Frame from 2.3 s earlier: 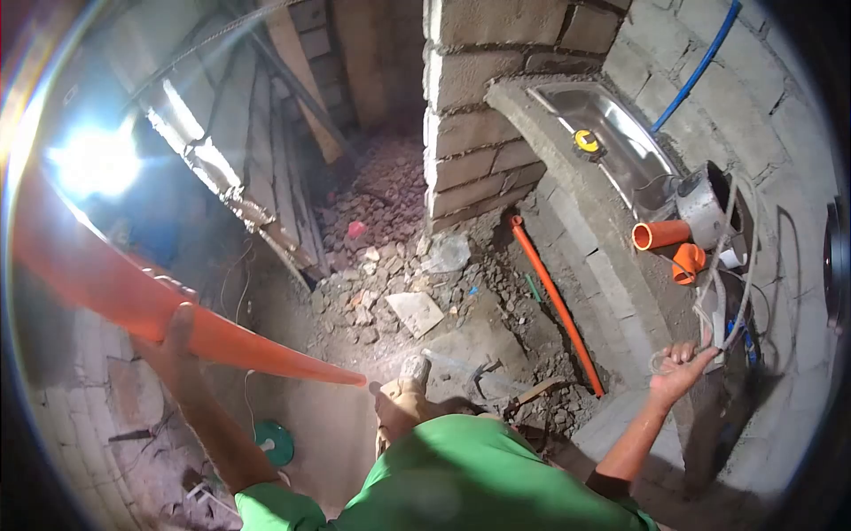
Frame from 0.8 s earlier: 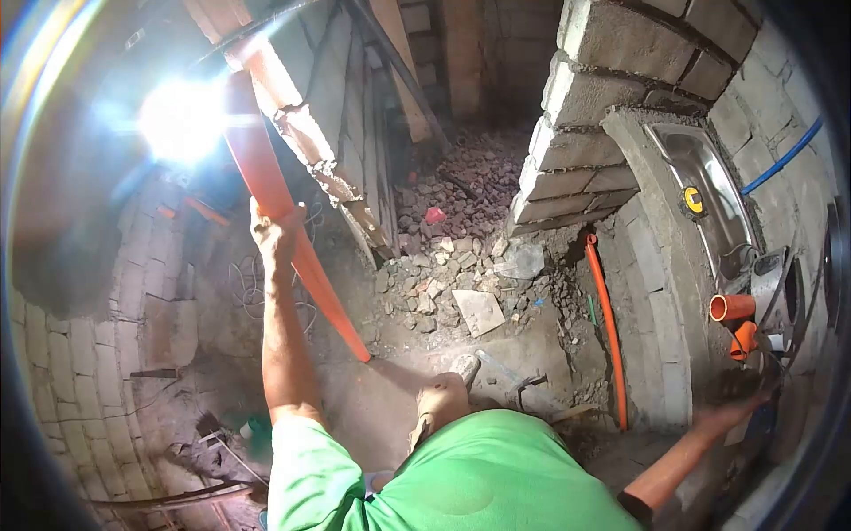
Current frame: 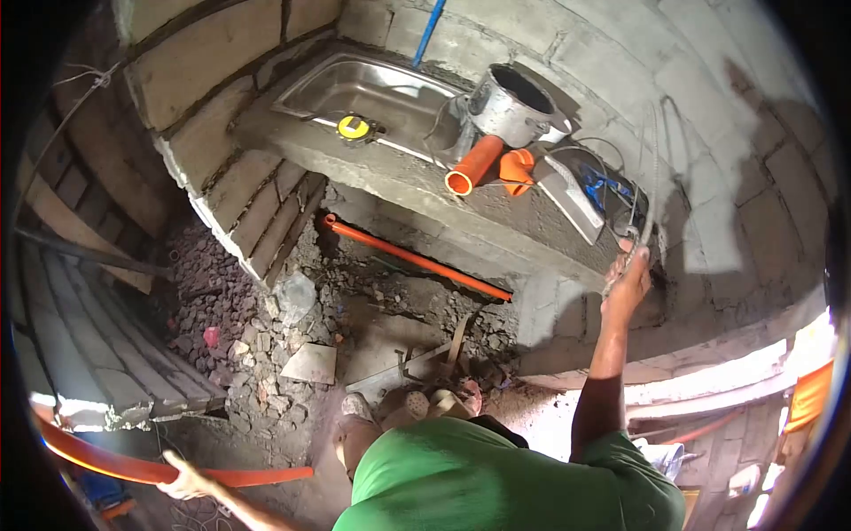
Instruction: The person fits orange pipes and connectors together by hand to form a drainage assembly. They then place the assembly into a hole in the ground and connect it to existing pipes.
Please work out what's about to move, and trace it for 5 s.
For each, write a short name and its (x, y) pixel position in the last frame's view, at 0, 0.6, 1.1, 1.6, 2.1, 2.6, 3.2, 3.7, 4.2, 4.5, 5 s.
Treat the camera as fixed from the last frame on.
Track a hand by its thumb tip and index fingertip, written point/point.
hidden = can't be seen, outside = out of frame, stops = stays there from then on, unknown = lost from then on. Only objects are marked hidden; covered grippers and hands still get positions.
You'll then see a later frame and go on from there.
long orange pipe: (157, 473) (166, 494) stops
metal hacksaw: (644, 192) (613, 194) (602, 202) stops
short orange pipe: (475, 163) (475, 163) (481, 159) (436, 229) (423, 341) (399, 412) (381, 369) (394, 365) (389, 375) (374, 380) (376, 353)
orange elbow pipe fitting: (516, 171) (516, 171) (516, 171) (515, 187) (538, 151) (524, 170) (531, 222) (467, 302) (456, 316) (439, 323) (294, 291)
left hand: (166, 451)/(159, 484) (362, 297)/(344, 285) (478, 185)/(459, 158) (437, 263)/(399, 245) (347, 317)/(355, 300) (339, 361)/(359, 353) (424, 376)/(380, 337) (434, 385)/(393, 335) (416, 390)/(397, 347) (405, 380)/(383, 343) (373, 340)/(344, 328)
right hand: (649, 252)/(623, 245) (610, 243)/(622, 238) (583, 195)/(589, 187) (511, 174)/(513, 171) (558, 150)/(549, 151) (518, 196)/(530, 187) (576, 261)/(535, 225) (512, 295)/(458, 283) (485, 329)/(441, 298) (456, 321)/(430, 320) (410, 398)/(392, 353)

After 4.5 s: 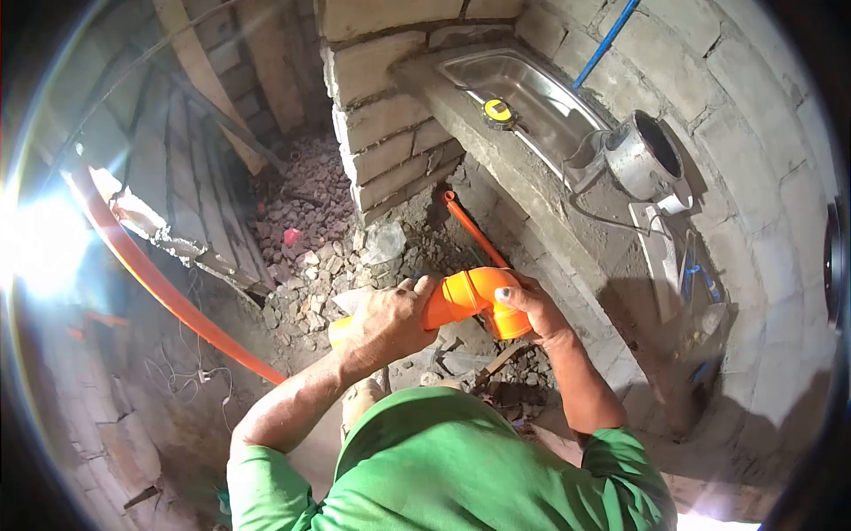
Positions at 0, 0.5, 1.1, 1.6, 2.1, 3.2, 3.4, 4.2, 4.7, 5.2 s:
short orange pipe: (406, 312) (422, 291) (423, 378) (413, 346) (400, 357) (411, 356) (415, 357) (439, 342) (461, 344) (476, 342)
orange elbow pipe fitting: (489, 296) (385, 202) (320, 268) (335, 256) (351, 274) (358, 279) (361, 285) (351, 321) (380, 361) (401, 371)
left hand: (431, 324)/(432, 281) (425, 269)/(408, 252) (313, 274)/(330, 214) (338, 232)/(348, 216) (374, 250)/(371, 237) (357, 293)/(367, 276) (355, 308)/(377, 297) (360, 333)/(377, 321) (394, 376)/(385, 363) (401, 383)/(392, 360)
right hand: (503, 291)/(483, 284) (425, 342)/(435, 297) (441, 421)/(446, 357) (426, 390)/(431, 334) (404, 427)/(412, 346) (415, 388)/(421, 375) (417, 386)/(426, 373) (474, 349)/(473, 325) (490, 331)/(484, 320) (504, 322)/(493, 311)

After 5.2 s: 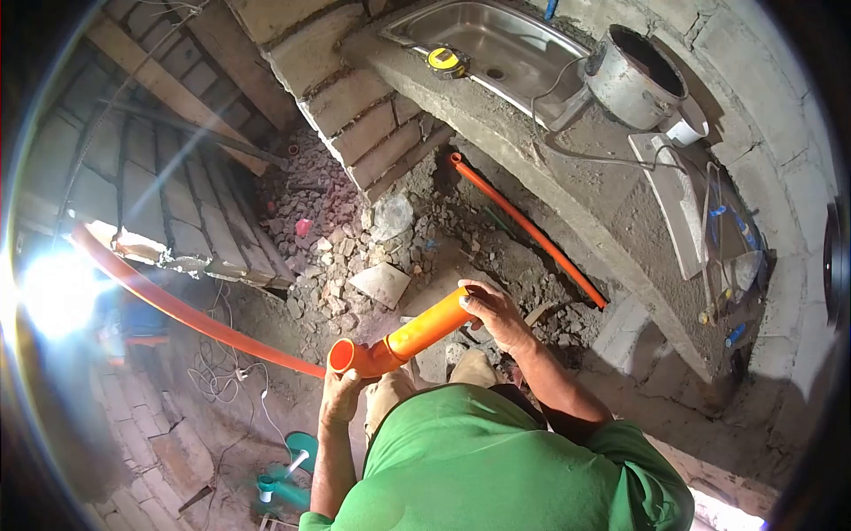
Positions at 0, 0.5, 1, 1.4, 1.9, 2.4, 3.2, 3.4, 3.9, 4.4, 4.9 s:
short orange pipe: (432, 324) (433, 328) (435, 317) (374, 313) (320, 301) (343, 321) (336, 275) (353, 271) (407, 265) (426, 257) (426, 269)
orange elbow pipe fitting: (359, 358) (358, 359) (360, 354) (297, 350) (285, 340) (325, 358) (316, 305) (327, 300) (381, 282) (399, 262) hidden
left hand: (354, 371)/(357, 346) (353, 366)/(350, 343) (345, 368)/(360, 345) (298, 331)/(319, 324) (288, 324)/(297, 323) (322, 344)/(327, 347) (313, 290)/(316, 291) (327, 285)/(330, 283) (385, 273)/(382, 270) (405, 258)/(397, 250) (409, 216)/(390, 209)
right hand: (467, 297)/(461, 284) (471, 316)/(462, 298) (463, 284)/(459, 282) (362, 283)/(367, 263) (360, 328)/(369, 326) (428, 330)/(439, 326) (394, 259)/(404, 254) (408, 244)/(417, 242) (453, 226)/(458, 225) (470, 229)/(473, 230) (460, 224)/(459, 223)

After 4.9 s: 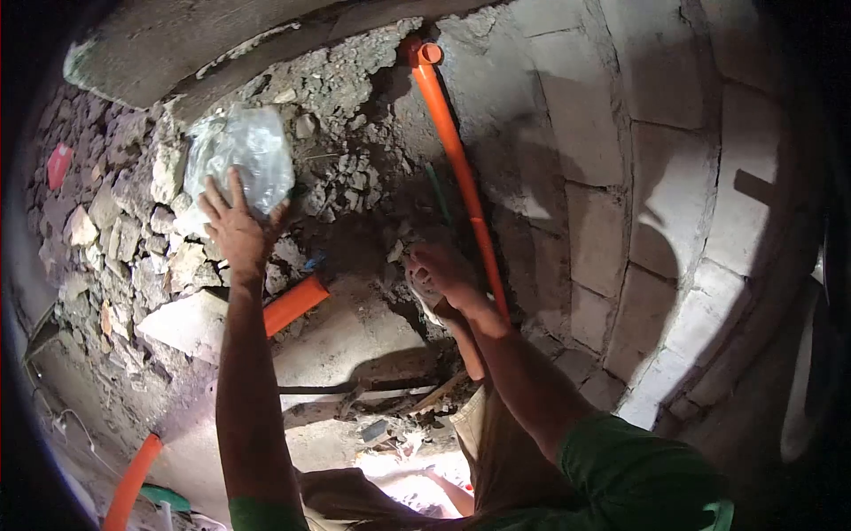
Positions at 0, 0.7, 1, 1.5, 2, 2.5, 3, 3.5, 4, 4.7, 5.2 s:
short orange pipe: (293, 305) (293, 305) (293, 305) (299, 303) (283, 326) (313, 401) (219, 384) (213, 394) (171, 442) (324, 498) outside
orange elbow pipe fitting: hidden hidden hidden hidden (230, 369) (319, 519) (251, 524) (216, 525) outside outside outside
left hand: (284, 203)/(232, 168) (269, 173)/(234, 149) (267, 171)/(236, 146) (271, 173)/(232, 151) (237, 374)/(194, 344) outside/(263, 481) (220, 510)/(203, 460) (175, 499)/(181, 458) outside/(161, 504) outside outside
right hand: (415, 263)/(410, 253) (446, 147)/(447, 149) (451, 130)/(451, 134) (318, 284)/(320, 266) (293, 315)/(299, 311) (274, 357)/(283, 354) unknown

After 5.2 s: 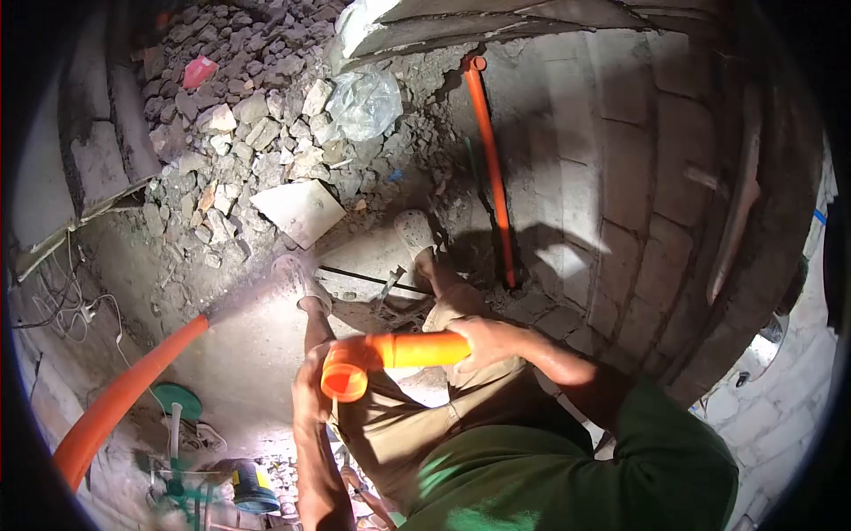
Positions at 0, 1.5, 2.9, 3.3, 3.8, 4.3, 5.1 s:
short orange pipe: (428, 349) (506, 228) (481, 183) (496, 176) (502, 165) (471, 148) (453, 132)
orange elbow pipe fitting: (350, 369) (482, 184) (443, 146) (463, 138) (465, 125) (420, 143) (399, 114)
left hand: (315, 352)/(337, 348) (437, 469)/(436, 464) (271, 288)/(271, 289) (333, 260)/(332, 259) (348, 347)/(342, 352) (280, 229)/(270, 242) (253, 250)/(245, 261)
right hand: (461, 372)/(445, 333) (515, 232)/(510, 235) (495, 188)/(489, 189) (516, 175)/(500, 181) (519, 164)/(505, 171) (485, 157)/(483, 138) (470, 130)/(468, 131)

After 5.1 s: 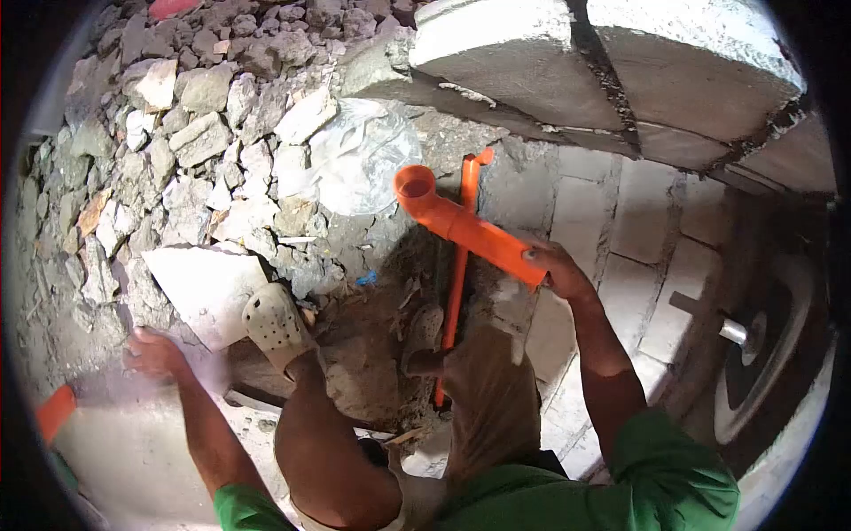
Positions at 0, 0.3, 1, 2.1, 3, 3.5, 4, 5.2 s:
short orange pipe: (497, 248) (495, 220) (552, 262) (588, 254) (569, 319) (552, 313) (518, 333) (524, 356)
orange elbow pipe fitting: (422, 195) (406, 166) (495, 205) (561, 202) (569, 266) (559, 268) (545, 269) (556, 329)
left hand: (139, 326)/(126, 338) (125, 324)/(117, 337) (127, 322)/(115, 330) (130, 329)/(117, 333) (144, 309)/(127, 303) (131, 319)/(139, 299) (534, 321)/(526, 309) (506, 341)/(508, 340)
right hand: (531, 255)/(514, 251) (529, 229)/(515, 213) (576, 278)/(570, 276) (601, 274)/(596, 267) (578, 343)/(576, 332) (565, 336)/(555, 325) (516, 371)/(508, 346) (506, 371)/(511, 366)

